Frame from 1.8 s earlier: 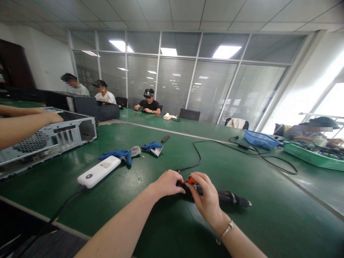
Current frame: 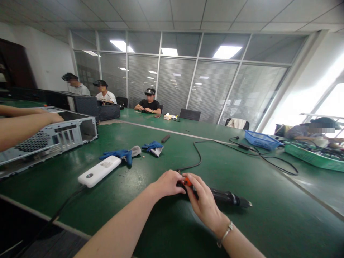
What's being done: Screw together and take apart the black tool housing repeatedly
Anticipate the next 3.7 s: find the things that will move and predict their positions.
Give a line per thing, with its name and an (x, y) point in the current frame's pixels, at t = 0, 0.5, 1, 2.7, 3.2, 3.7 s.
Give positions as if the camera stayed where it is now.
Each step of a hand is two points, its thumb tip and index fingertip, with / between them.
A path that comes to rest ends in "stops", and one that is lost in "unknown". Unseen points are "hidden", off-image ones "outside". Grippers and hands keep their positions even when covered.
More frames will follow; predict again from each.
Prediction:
orange and black hand screwdriver: (189, 183) (190, 186) (203, 225) (207, 226) stops
black corded electric screwdriver: (217, 195) (214, 195) (214, 194) hidden (316, 205) (316, 205)
right hand: (190, 189)/(186, 176) (194, 197)/(190, 178) (204, 233)/(191, 215) unknown

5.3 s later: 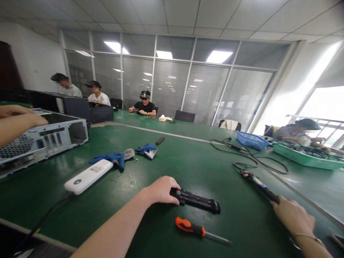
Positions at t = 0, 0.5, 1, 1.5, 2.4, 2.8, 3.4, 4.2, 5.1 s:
orange and black hand screwdriver: (199, 230) (199, 230) (199, 230) (199, 230) (199, 230) (199, 230) (199, 230) (195, 225) (193, 184)
black corded electric screwdriver: hidden (203, 184) (203, 186) (200, 188) (196, 185) (196, 185) (194, 189) (199, 191) (198, 194)
black tool housing cover: (195, 200) (195, 201) (195, 199) (193, 182) (191, 179) (191, 180) (191, 183) (194, 187) (184, 187)
left hand: (179, 206)/(182, 193) (180, 207)/(181, 194) (180, 205)/(184, 188) (179, 185)/(185, 172) (175, 181)/(179, 170) (174, 183)/(179, 173) (175, 186)/(180, 174) (180, 195)/(182, 180) (181, 194)/(187, 183)

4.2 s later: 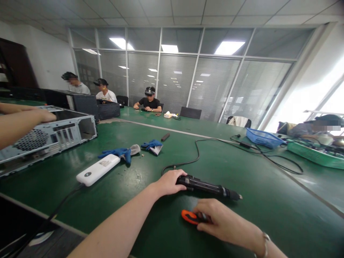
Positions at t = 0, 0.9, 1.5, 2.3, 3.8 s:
orange and black hand screwdriver: (201, 220) (199, 180) (202, 180) (202, 183) (206, 179)
black tool housing cover: (200, 183) (190, 183) (190, 182) (191, 182) (192, 186)
left hand: (186, 190)/(188, 176) (187, 190)/(193, 179) (187, 190)/(194, 178) (187, 190)/(194, 178) (188, 196)/(195, 183)
right hand: (200, 225)/(197, 217) (199, 187)/(198, 172) (201, 186)/(202, 172) (200, 187)/(202, 174) (202, 186)/(208, 168)

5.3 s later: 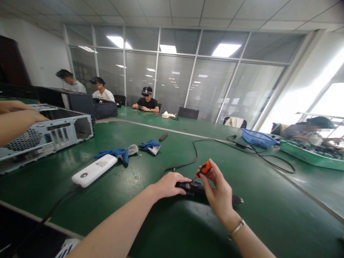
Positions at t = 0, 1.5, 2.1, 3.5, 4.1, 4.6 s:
orange and black hand screwdriver: (204, 170) (206, 173) (204, 174) (201, 176) (195, 180) (183, 174)
black corded electric screwdriver: (203, 191) (203, 192) (208, 193) (208, 193) (205, 193) (212, 193)
left hand: (186, 196)/(192, 181) (186, 196)/(193, 182) (186, 196)/(193, 182) (186, 197)/(193, 183) (179, 196)/(182, 180) (183, 192)/(180, 186)
right hand: (203, 177)/(209, 161) (203, 179)/(212, 163) (203, 180)/(209, 164) (200, 181)/(203, 169) (194, 184)/(196, 176) (181, 179)/(179, 167)

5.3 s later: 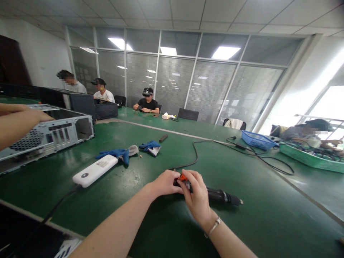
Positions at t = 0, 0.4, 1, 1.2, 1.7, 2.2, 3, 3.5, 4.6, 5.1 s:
black corded electric screwdriver: (211, 194) (212, 194) (211, 193) (213, 194) (211, 194) (212, 192) (211, 190) (208, 190) (211, 187) (206, 186)
left hand: (183, 191)/(180, 187) (183, 190)/(181, 187) (183, 189)/(181, 187) (183, 190)/(181, 187) (182, 189)/(182, 187) (181, 186)/(183, 185) (180, 184)/(184, 184) (179, 184)/(182, 182) (180, 184)/(185, 182) (180, 187)/(186, 181)
right hand: (184, 183)/(182, 171) (184, 183)/(182, 172) (184, 185)/(182, 170) (184, 183)/(183, 171) (185, 183)/(183, 170) (182, 183)/(181, 170) (185, 179)/(182, 166) (186, 179)/(180, 165) (191, 171)/(180, 159) (188, 166)/(181, 157)

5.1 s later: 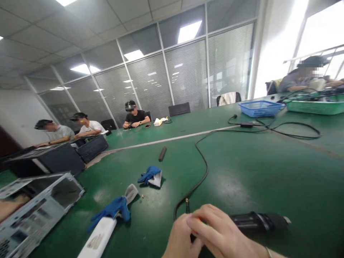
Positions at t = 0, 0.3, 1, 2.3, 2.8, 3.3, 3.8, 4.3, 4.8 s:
orange and black hand screwdriver: hidden hidden (198, 217) outside stops
black corded electric screwdriver: (236, 222) (234, 220) (252, 249) (246, 255) (254, 250) hidden hidden hidden hidden
black tool housing cover: hidden hidden hidden (224, 227) (229, 220) (305, 171) outside outside (307, 170)
left hand: (204, 238)/(208, 222) (198, 231)/(206, 221) (208, 241)/(207, 234) (211, 245)/(208, 221) (206, 236)/(204, 214) (210, 241)/(212, 230) (212, 238)/(215, 236) (210, 236)/(214, 235) (211, 239)/(214, 238)

